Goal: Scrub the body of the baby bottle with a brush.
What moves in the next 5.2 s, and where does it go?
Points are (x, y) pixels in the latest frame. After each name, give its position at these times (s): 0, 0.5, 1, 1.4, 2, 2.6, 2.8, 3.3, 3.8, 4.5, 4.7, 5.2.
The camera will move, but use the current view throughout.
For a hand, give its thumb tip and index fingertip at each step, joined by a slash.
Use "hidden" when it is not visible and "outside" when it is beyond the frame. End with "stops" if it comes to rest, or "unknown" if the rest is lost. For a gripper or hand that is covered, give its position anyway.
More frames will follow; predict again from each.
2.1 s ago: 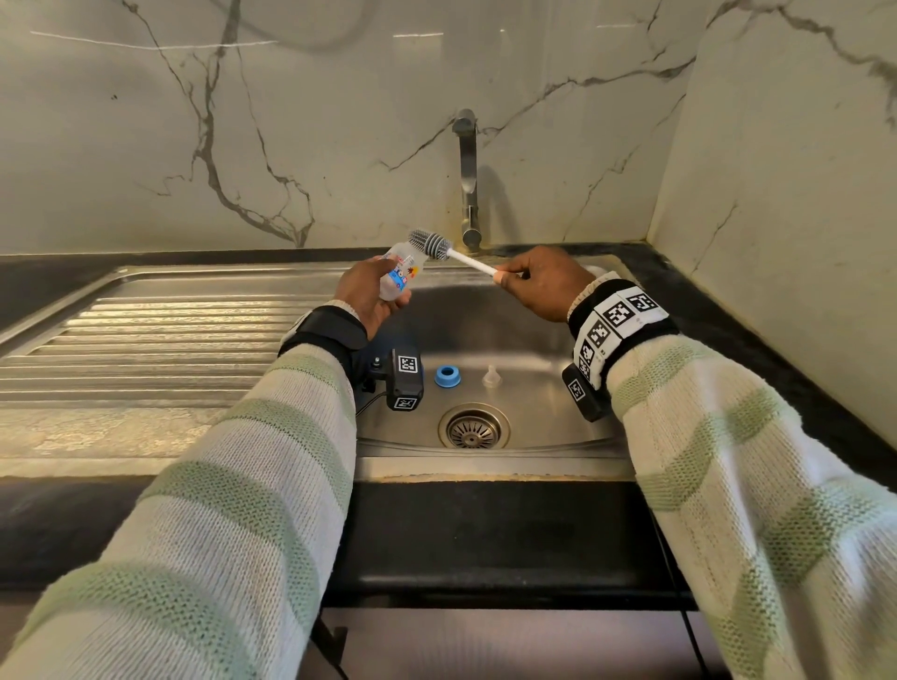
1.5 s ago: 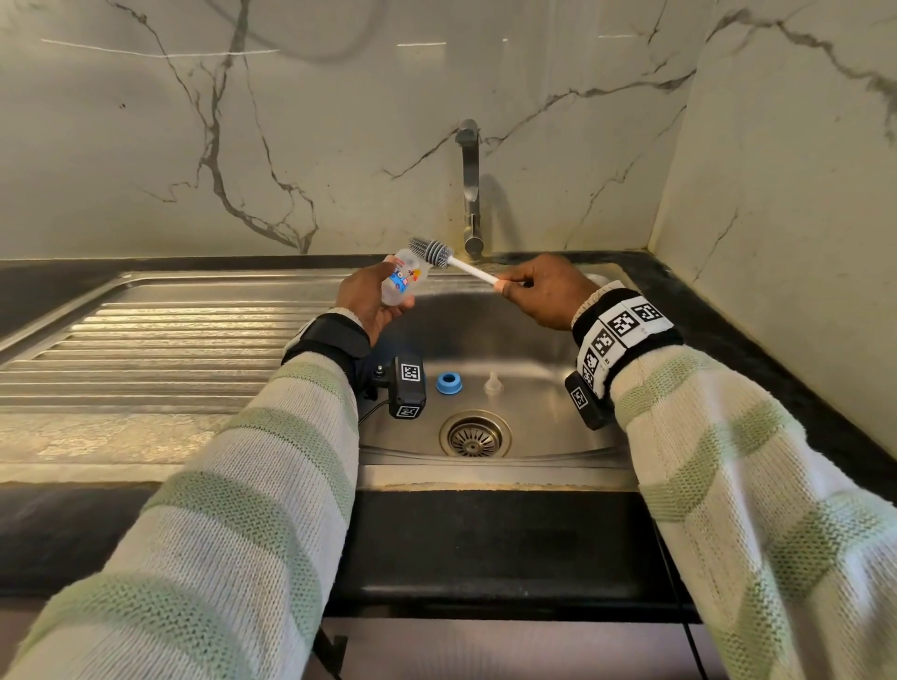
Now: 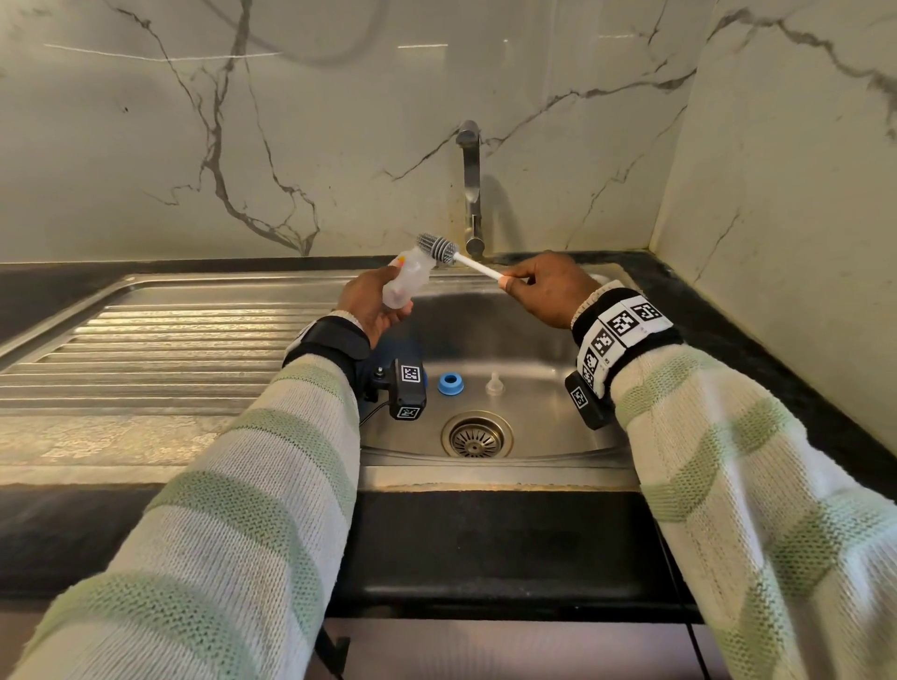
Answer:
right hand: (500, 277)/(500, 277) (498, 282)/(497, 281) (498, 284)/(496, 287) (500, 282)/(499, 283) (499, 281)/(498, 283) (498, 280)/(495, 285) (498, 283)/(496, 286) stops

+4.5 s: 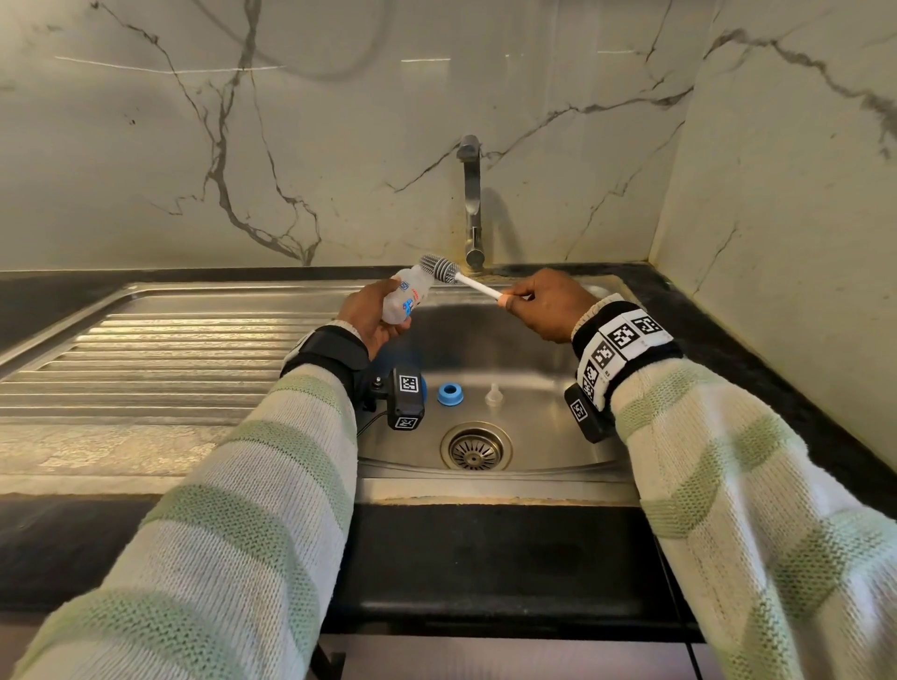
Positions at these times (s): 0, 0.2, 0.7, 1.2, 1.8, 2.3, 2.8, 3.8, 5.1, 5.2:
white bottle brush with gray bristles: (478, 286) (478, 286) (473, 287) (445, 312) (453, 308) (473, 289) (456, 312) (463, 288) (450, 310) (461, 290)
left hand: (401, 284)/(403, 294) (402, 283)/(405, 293) (399, 288)/(398, 293) (383, 281)/(400, 285) (383, 281)/(399, 286) (387, 281)/(402, 285) (381, 277)/(394, 283) stops
right hand: (500, 295)/(500, 307) (501, 296)/(500, 306) (500, 296)/(499, 303) (479, 314)/(474, 321) (484, 312)/(482, 321) (496, 296)/(495, 308) (488, 311)/(485, 321) (488, 296)/(486, 306) (481, 313)/(478, 324) (486, 302)/(484, 312)

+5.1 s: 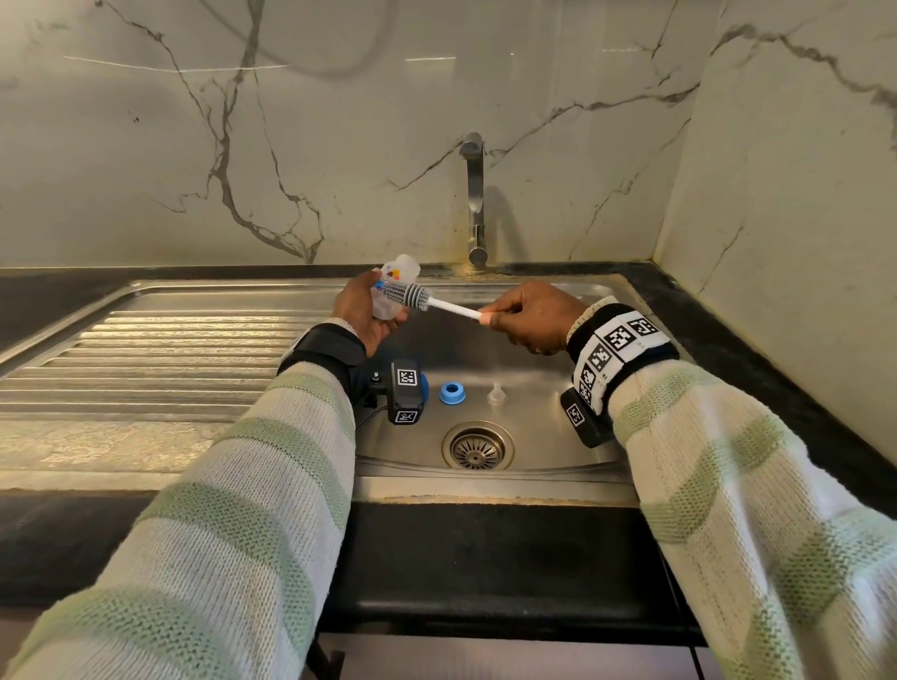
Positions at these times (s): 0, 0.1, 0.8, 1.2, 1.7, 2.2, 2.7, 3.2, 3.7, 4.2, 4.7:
white bottle brush with gray bristles: (453, 308) (464, 288) (466, 300) (457, 307) (469, 292) (465, 292) (467, 296) (469, 283) (453, 312) (465, 293) (467, 290)
left hand: (383, 277)/(394, 282) (384, 275)/(395, 282) (387, 281)/(398, 283) (384, 277)/(399, 285) (388, 280)/(405, 286) (375, 275)/(393, 286) (378, 275)/(401, 288) (367, 268)/(396, 284) (384, 277)/(402, 287) (370, 274)/(398, 289) (383, 275)/(401, 284)

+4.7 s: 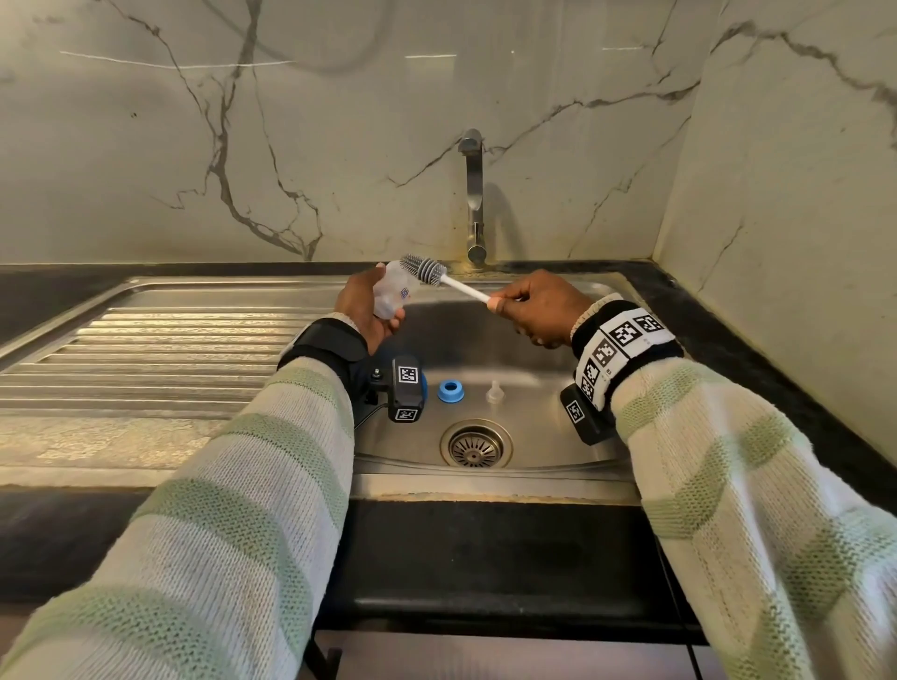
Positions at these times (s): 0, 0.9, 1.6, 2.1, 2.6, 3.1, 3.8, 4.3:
clear printed baby bottle: (395, 287) (399, 283) (395, 285) (394, 288) (387, 283) (376, 287) (376, 291) (367, 281)
left hand: (380, 271)/(399, 281) (376, 264)/(403, 288) (385, 271)/(403, 285) (386, 276)/(398, 285) (368, 267)/(395, 283) (393, 269)/(376, 280) (377, 276)/(383, 275) (363, 257)/(370, 269)

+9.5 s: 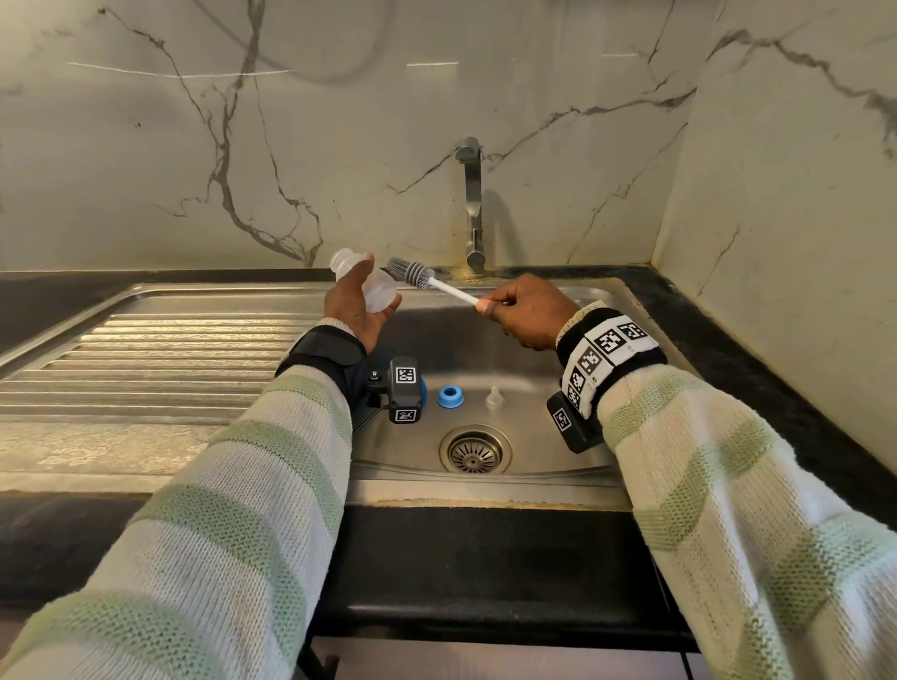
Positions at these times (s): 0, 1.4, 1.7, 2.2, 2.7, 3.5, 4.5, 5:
white bottle brush with gray bristles: (453, 290) (448, 297) (455, 298) (450, 311) (455, 315) (460, 306) (464, 310) (458, 293)
left hand: (374, 260)/(367, 270) (365, 274)/(380, 272) (374, 270)/(377, 273) (351, 263)/(361, 268) (367, 265)/(370, 276) stops
right hand: (478, 305)/(476, 319) (477, 308)/(474, 319) (481, 305)/(478, 320) (482, 317)/(479, 328) (482, 317)/(480, 327) (483, 310)/(485, 320) (484, 313)/(494, 332) (483, 302)/(484, 308)

